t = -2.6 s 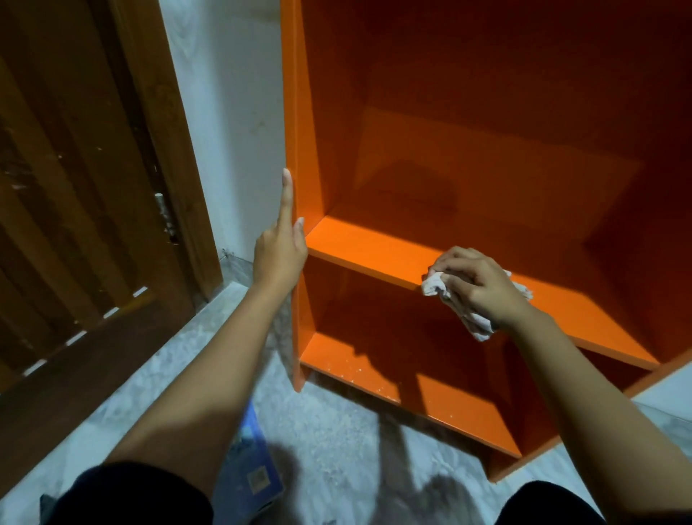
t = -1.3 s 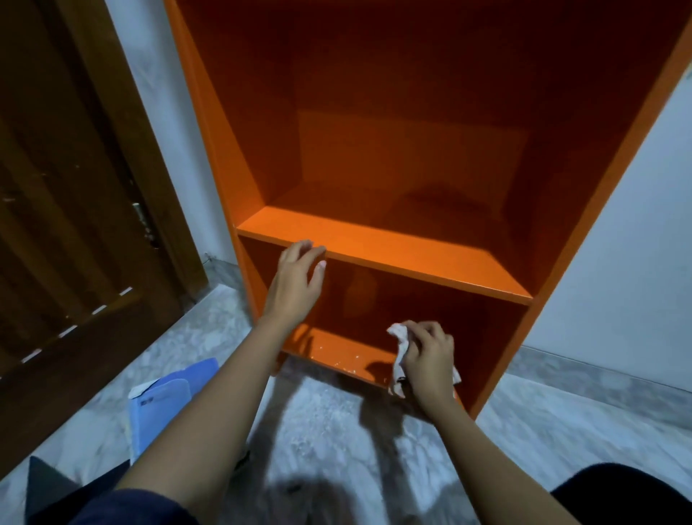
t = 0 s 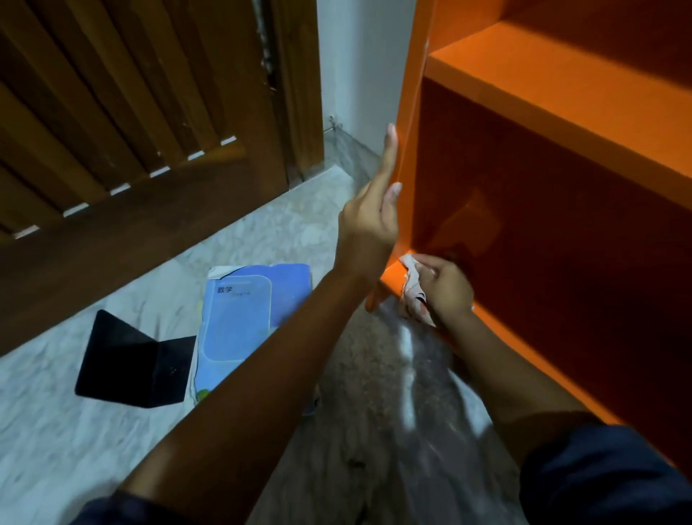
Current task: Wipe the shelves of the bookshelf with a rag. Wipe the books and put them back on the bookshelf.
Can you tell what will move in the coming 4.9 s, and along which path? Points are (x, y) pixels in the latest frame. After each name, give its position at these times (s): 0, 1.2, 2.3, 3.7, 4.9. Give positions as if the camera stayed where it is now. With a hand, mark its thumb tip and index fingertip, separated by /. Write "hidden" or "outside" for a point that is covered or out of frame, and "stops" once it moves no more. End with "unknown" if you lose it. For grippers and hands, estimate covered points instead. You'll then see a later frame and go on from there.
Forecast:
white rag with red checks: (415, 292) (312, 353) (292, 385) (333, 199) (369, 294)
blue Chinese math textbook: (254, 325) (254, 325) (241, 386) hidden hidden
left hand: (395, 180)/(385, 128) (240, 293)/(241, 284) (207, 353)/(187, 318) unknown
right hand: (418, 264)/(411, 259) (302, 316)/(301, 317) (297, 350)/(295, 333) (346, 111)/(345, 72) (334, 111)/(394, 51)

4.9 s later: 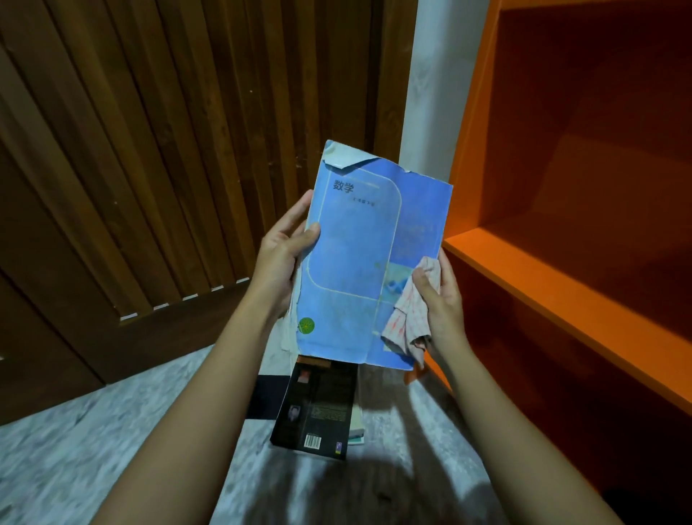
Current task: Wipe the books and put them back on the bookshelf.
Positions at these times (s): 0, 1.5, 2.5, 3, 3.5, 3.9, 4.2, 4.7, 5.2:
white rag with red checks: (411, 316) (345, 259) (380, 341) (387, 348) (489, 244) (513, 227) (514, 212) (506, 216) (516, 220)
blue Chinese math textbook: (368, 258) (348, 314) (331, 278) (340, 279) (438, 188) (489, 181) (497, 171) (495, 167) (497, 165)
left hand: (323, 229)/(314, 194) (320, 207)/(314, 176) (280, 197)/(275, 178) (288, 184)/(286, 164) (389, 84)/(383, 53) (461, 105)/(456, 62) (489, 109)/(479, 56) (485, 121)/(466, 77) (486, 127)/(470, 84)
right hand: (408, 267)/(425, 248) (356, 213)/(362, 211) (386, 300)/(390, 305) (389, 300)/(391, 295) (504, 190)/(519, 150) (548, 178)/(563, 154) (546, 164)/(560, 147) (536, 173)/(543, 163) (534, 188)/(540, 171)

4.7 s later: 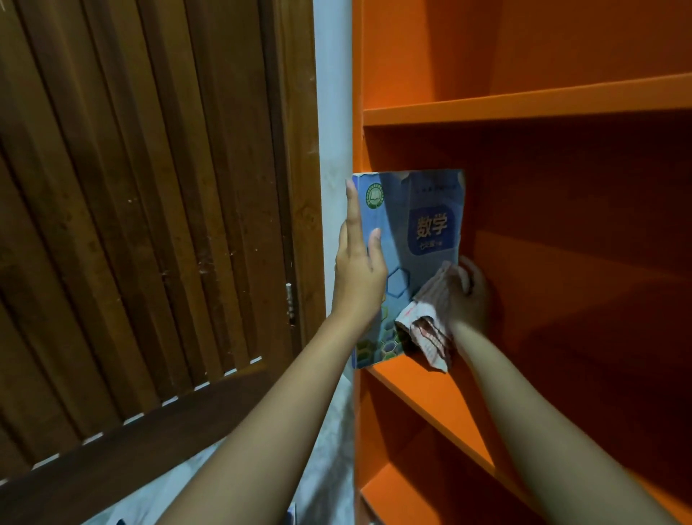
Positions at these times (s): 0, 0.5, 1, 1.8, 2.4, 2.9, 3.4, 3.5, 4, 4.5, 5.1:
white rag with red checks: (429, 320) (438, 328) (443, 347) outside outside (285, 521) (313, 469) (330, 464) (323, 384) (204, 467) (278, 462)
black Cyber Law book: outside outside outside outside outside outside outside outside outside outside (50, 511)
left hand: (375, 231)/(345, 188) (377, 239)/(350, 195) (351, 252)/(351, 227) outside outside (205, 519)/(210, 483) (222, 506)/(220, 458) (232, 503)/(232, 455) (200, 473)/(199, 408) (181, 453)/(171, 396) (109, 428)/(101, 378)
right hand: (449, 272)/(455, 260) (448, 293)/(452, 271) (440, 285)/(443, 267) outside outside (296, 502)/(310, 481) (310, 473)/(331, 433) (333, 457)/(351, 428) (329, 369)/(339, 356) (209, 461)/(219, 409) (279, 451)/(286, 411)

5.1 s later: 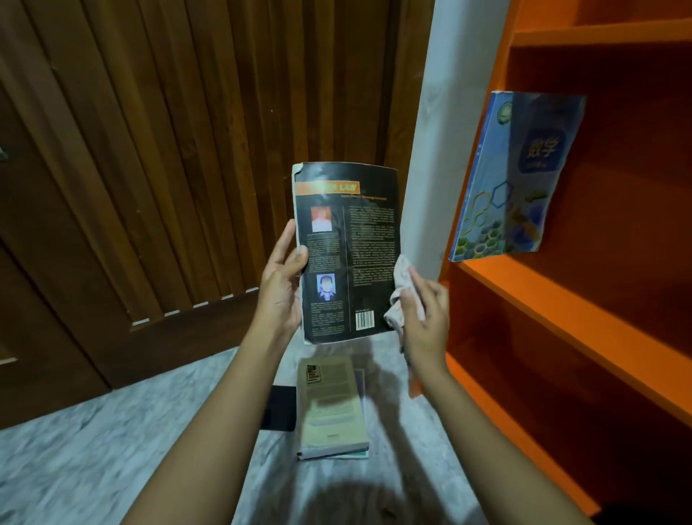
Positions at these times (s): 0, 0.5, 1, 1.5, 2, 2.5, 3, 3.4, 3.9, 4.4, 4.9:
white rag with red checks: (402, 298) (406, 308) (405, 306) (363, 305) (368, 279) (337, 253) (365, 259) (357, 291) (353, 343) (449, 300) (543, 245)
black Cyber Law book: (346, 251) (353, 267) (366, 273) (342, 238) (347, 290) (352, 295) (362, 291) (359, 280) (353, 252) (406, 257) (519, 200)
left hand: (312, 252)/(301, 224) (309, 257)/(304, 232) (339, 232)/(326, 211) (344, 221)/(310, 191) (295, 212)/(277, 187) (306, 205)/(298, 178) (322, 199)/(327, 186) (306, 204)/(306, 190) (283, 208)/(281, 195) (359, 171)/(362, 152) (497, 121)/(485, 86)
right hand: (405, 290)/(409, 269) (393, 282)/(408, 255) (400, 282)/(415, 253) (356, 311)/(359, 265) (386, 238)/(389, 221) (336, 233)/(348, 203) (373, 233)/(385, 205) (369, 263)/(375, 238) (361, 316)/(364, 292) (452, 261)/(461, 232) (561, 211)/(568, 188)

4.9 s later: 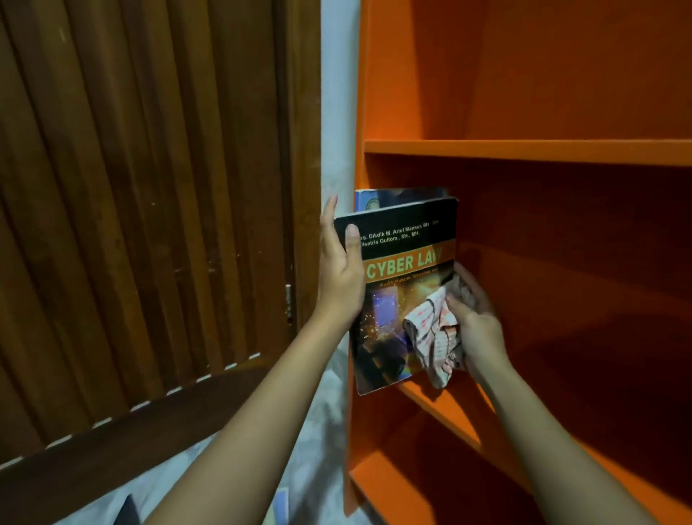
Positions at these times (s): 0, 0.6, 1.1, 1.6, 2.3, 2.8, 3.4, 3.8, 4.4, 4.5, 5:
white rag with red checks: (435, 333) (426, 314) (434, 306) (311, 441) outside outside outside outside (274, 401) (213, 429) (228, 497)
black Cyber Law book: (400, 292) (400, 278) stops
pale green Kompilasi Hukum Telematika book: outside outside outside outside outside outside outside outside (274, 419) (274, 405) (262, 381)
left hand: (355, 222)/(338, 190) (389, 247)/(356, 200) (380, 246)/(353, 197) (266, 386)/(258, 364) outside outside outside (185, 513)/(182, 493) (195, 431)/(177, 394) (197, 422)/(179, 388) (182, 408)/(166, 382)
right hand: (444, 297)/(446, 274) (439, 286)/(445, 269) (451, 275)/(455, 254) (313, 414)/(317, 388) outside/(266, 516) outside/(243, 521) outside outside/(259, 500) (276, 375)/(274, 357) (212, 426)/(202, 401) (234, 511)/(211, 487)

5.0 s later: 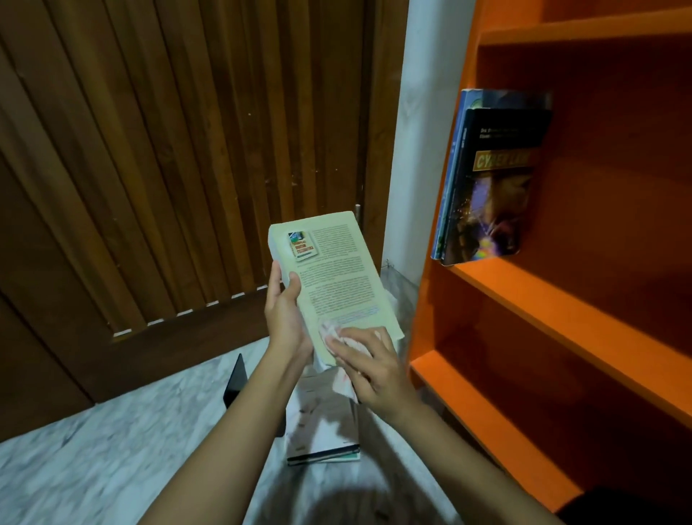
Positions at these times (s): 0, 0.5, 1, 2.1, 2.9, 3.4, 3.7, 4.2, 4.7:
white rag with red checks: (342, 341) (345, 328) (320, 352) (396, 337) (394, 328) (361, 329) (361, 323) (351, 258) (389, 306)
pale green Kompilasi Hukum Telematika book: (334, 287) (339, 295) (322, 302) (343, 294) (368, 291) (354, 267) (359, 264) (355, 308) (325, 288)
left hand: (301, 278)/(284, 260) (308, 282)/(290, 263) (295, 287)/(278, 268) (302, 277)/(293, 250) (377, 243)/(358, 213) (354, 236)/(321, 208) (318, 216)/(292, 205) (305, 214)/(306, 216) (270, 216)/(270, 224)
right hand: (344, 352)/(331, 331) (345, 310)/(337, 290) (319, 339)/(300, 324) (376, 311)/(389, 270) (377, 306)/(407, 257) (349, 331)/(366, 281) (353, 323)/(366, 280) (350, 232)/(346, 199) (386, 270)/(389, 249)

